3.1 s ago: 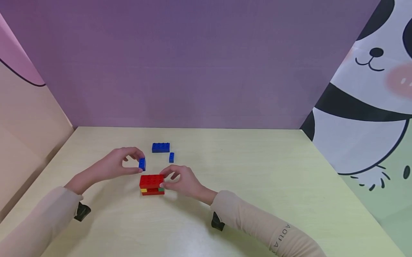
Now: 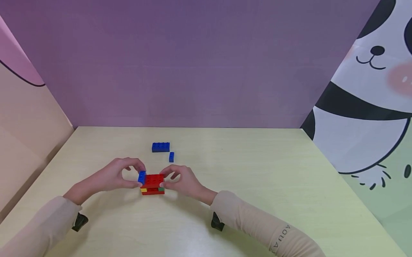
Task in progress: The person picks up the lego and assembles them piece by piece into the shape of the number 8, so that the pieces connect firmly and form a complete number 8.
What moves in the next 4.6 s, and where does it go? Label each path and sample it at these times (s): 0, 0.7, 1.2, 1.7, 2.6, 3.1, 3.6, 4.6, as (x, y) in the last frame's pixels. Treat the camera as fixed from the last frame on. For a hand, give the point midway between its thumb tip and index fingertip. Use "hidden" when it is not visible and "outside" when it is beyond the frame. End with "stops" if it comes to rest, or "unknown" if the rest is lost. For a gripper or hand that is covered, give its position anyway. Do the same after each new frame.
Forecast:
right hand: (170, 177) (170, 177) (170, 178) (170, 177) (170, 178) (172, 173) (180, 164) (182, 154)

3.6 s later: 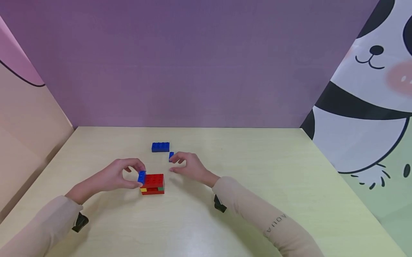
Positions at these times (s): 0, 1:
right hand: (179, 164) (181, 154)

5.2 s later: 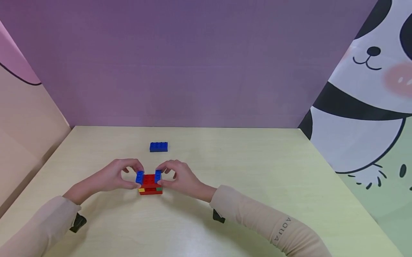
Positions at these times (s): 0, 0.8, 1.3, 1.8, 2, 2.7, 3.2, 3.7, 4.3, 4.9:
left hand: (153, 178) (153, 177) (153, 177) (152, 177) (153, 176) (153, 176) (153, 177) (152, 175) (152, 158) (155, 151)

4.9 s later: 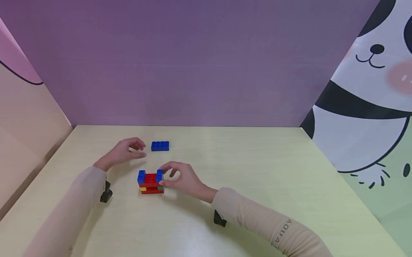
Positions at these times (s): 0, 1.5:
left hand: (156, 150) (164, 145)

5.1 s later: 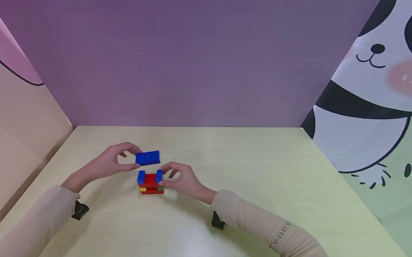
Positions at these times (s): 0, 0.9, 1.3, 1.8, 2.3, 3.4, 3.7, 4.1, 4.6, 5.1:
large blue lego brick: (148, 158) (149, 168) (149, 172) stops
left hand: (151, 159) (151, 168) stops

